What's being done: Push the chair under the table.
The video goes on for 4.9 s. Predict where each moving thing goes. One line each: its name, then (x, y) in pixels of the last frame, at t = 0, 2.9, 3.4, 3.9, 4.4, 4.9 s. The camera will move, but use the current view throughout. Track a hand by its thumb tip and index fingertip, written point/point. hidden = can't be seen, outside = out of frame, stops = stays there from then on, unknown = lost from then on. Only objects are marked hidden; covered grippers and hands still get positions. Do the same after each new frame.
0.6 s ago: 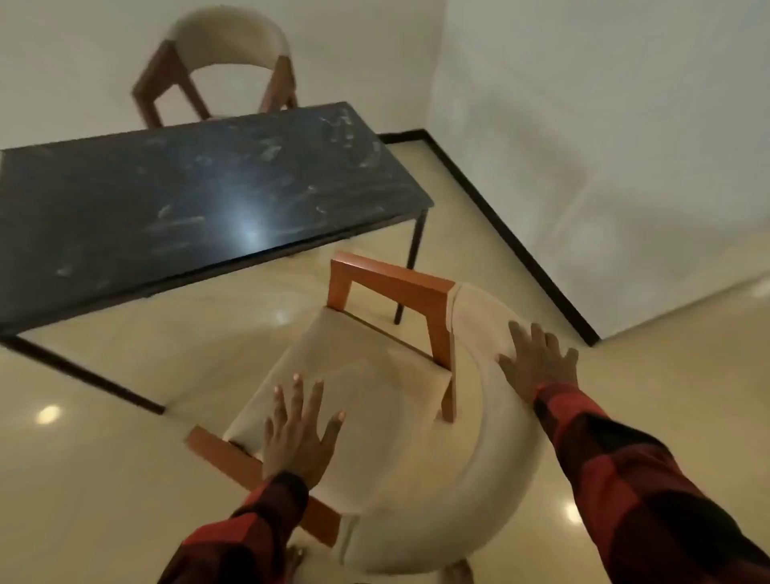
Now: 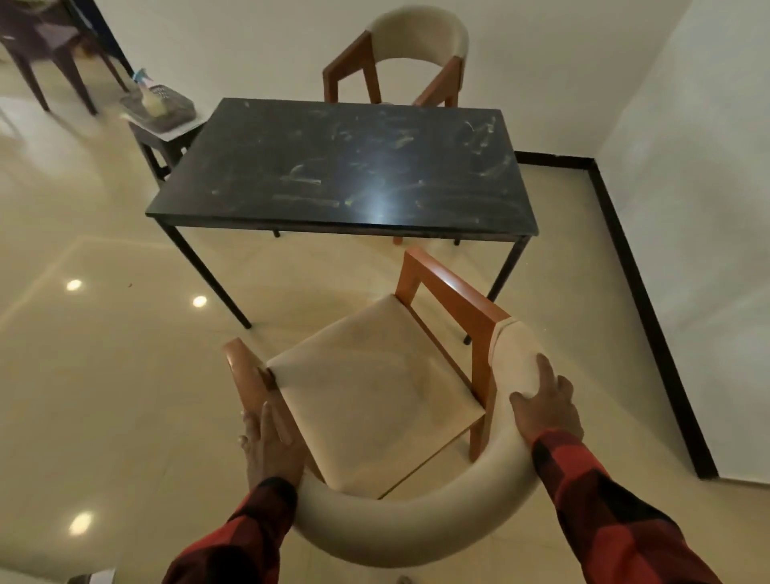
wooden armchair with beige upholstery: (379, 403) (361, 349) (360, 345) (363, 347) (364, 340) (362, 336)
left hand: (296, 433)/(266, 403) (251, 264)/(259, 288) (253, 248)/(262, 273) (254, 288)/(245, 273) (307, 430)/(305, 375) (296, 411)/(294, 373)
right hand: (512, 392)/(543, 358) (465, 361)/(505, 347) (457, 343)/(496, 333) (472, 352)/(507, 338) (386, 421)/(408, 368) (368, 423)/(397, 367)

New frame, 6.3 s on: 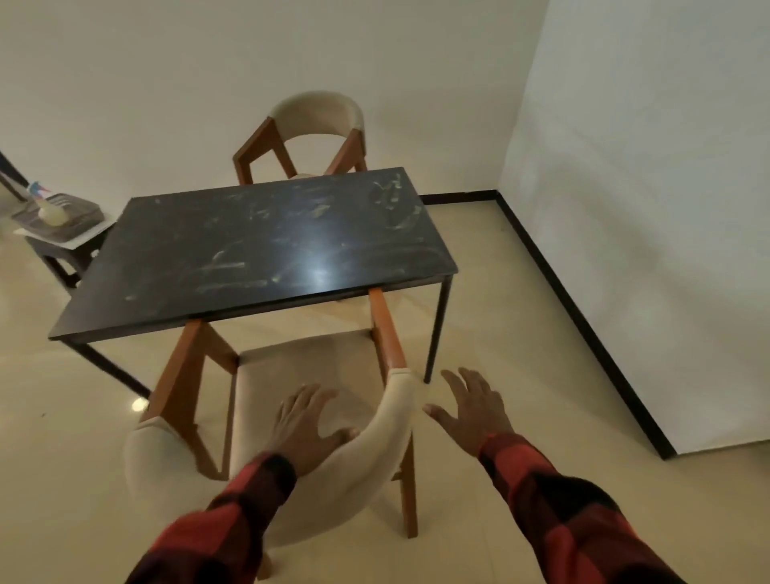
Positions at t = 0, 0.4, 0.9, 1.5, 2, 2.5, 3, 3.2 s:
left hand: (356, 431)/(338, 387) (485, 323)/(455, 295) (492, 243)/(461, 230) (484, 160)/(458, 154) (452, 136)/(430, 136) (416, 116)/(397, 118) (388, 112)/(373, 118) (379, 112)/(365, 119)
right hand: (428, 405)/(445, 370) (545, 317)/(553, 289) (545, 239)/(544, 219) (514, 155)/(507, 141) (473, 123)/(463, 114) (432, 100)/(424, 94) (395, 91)/(385, 87) (382, 89)/(372, 86)

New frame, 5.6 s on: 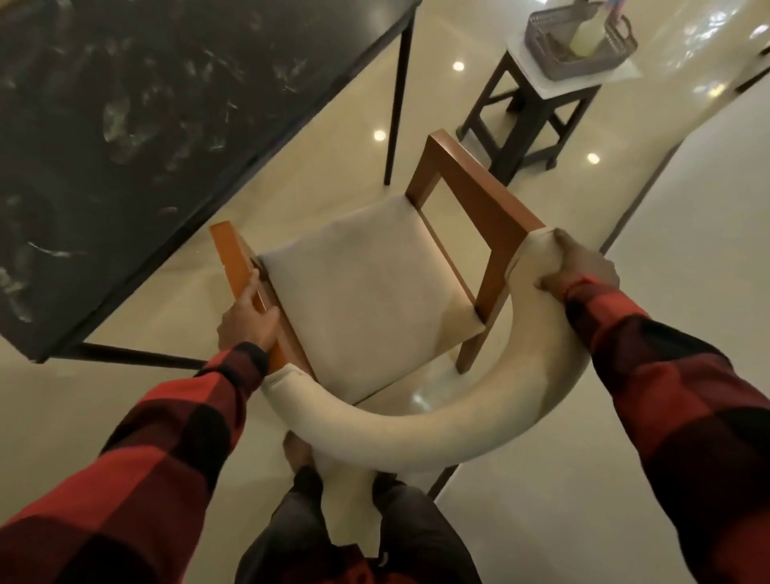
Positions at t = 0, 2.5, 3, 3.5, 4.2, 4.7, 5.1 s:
wooden armchair with beige upholstery: (373, 307) (374, 247) (376, 237) (394, 223) (426, 205) (436, 211) (443, 202)
left hand: (276, 307)/(251, 270) (304, 315)/(275, 327) (307, 303)/(279, 318) (318, 289)/(283, 309) (388, 322)/(335, 335) (383, 320)/(334, 334) (384, 315)/(337, 332)

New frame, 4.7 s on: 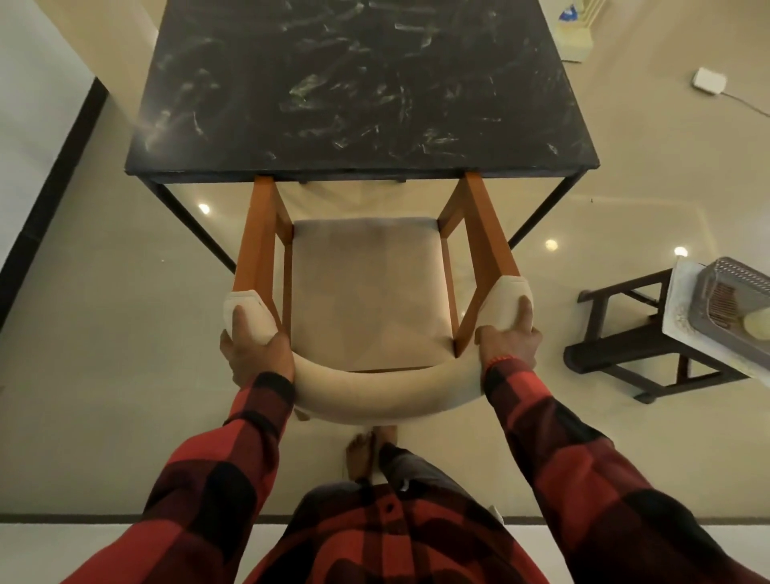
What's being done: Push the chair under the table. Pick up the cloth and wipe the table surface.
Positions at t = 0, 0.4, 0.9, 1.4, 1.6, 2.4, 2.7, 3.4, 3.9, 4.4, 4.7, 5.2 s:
wooden armchair with beige upholstery: (371, 299) (370, 299) (372, 301) (735, 274) stops
left hand: (276, 334)/(236, 309) (280, 331)/(238, 309) (290, 334)/(256, 312) (388, 305)/(380, 271) (481, 282)/(472, 241) (641, 277)/(652, 242) (666, 249)/(672, 219) outside outside outside (748, 287)/(750, 292) (730, 288)/(735, 298)
right hand: (480, 328)/(526, 298) (481, 326)/(526, 297) (479, 324)/(529, 298) (531, 317)/(570, 302) (594, 326)/(633, 315) (753, 333)/outside outside outside outside (762, 289)/(754, 310) (735, 304)/(733, 325) (721, 308)/(722, 327)

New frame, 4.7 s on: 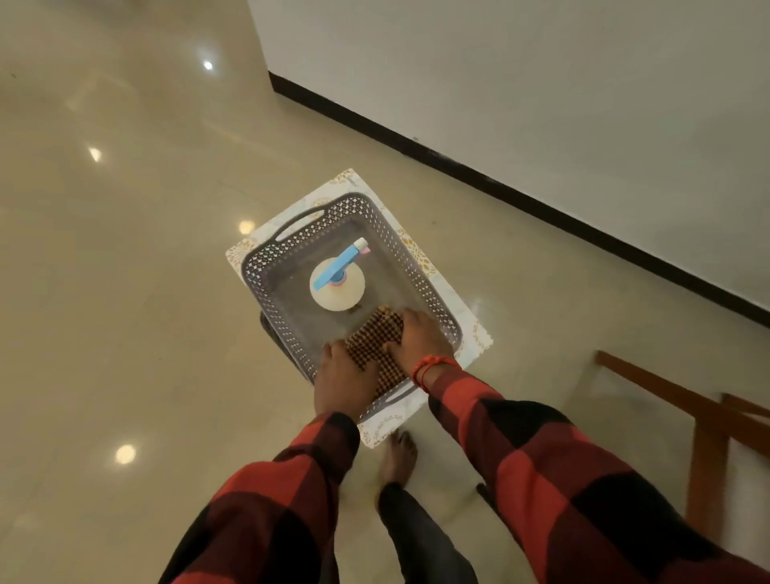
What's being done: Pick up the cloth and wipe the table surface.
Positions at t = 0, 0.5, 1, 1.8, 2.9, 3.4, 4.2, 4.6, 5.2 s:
brown checkered cloth: (375, 347) (373, 350) (388, 346) outside hidden hidden hidden hidden outside
left hand: (372, 363)/(350, 352) (368, 369)/(345, 348) (368, 355)/(371, 336) outside unknown
right hand: (387, 344)/(400, 315) (396, 345)/(398, 317) (389, 338)/(398, 316) outside unknown

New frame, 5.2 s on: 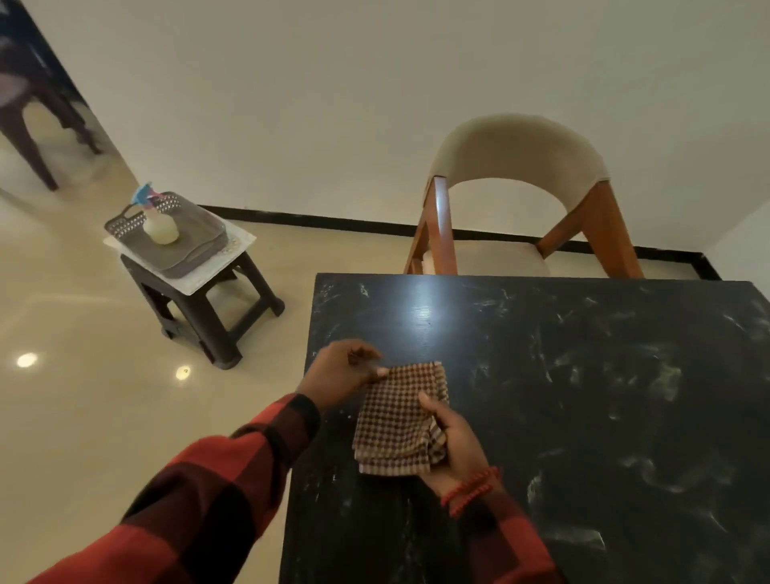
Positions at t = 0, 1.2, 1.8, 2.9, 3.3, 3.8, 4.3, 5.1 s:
brown checkered cloth: (399, 418) (352, 287) (450, 292) (361, 340) (528, 336) (476, 331) (359, 399) (335, 355)
left hand: (383, 373)/(382, 359) (318, 324)/(327, 311) (338, 332)/(334, 319) (335, 320)/(334, 309) (348, 338)/(339, 317) (338, 337)/(337, 319) (307, 335)/(316, 330) (274, 329)/(294, 342)
right hand: (415, 402)/(393, 396) (325, 300)/(330, 275) (423, 296)/(430, 276) (344, 363)/(343, 327) (501, 341)/(516, 319) (446, 338)/(461, 315) (332, 427)/(335, 383) (308, 378)/(312, 343)

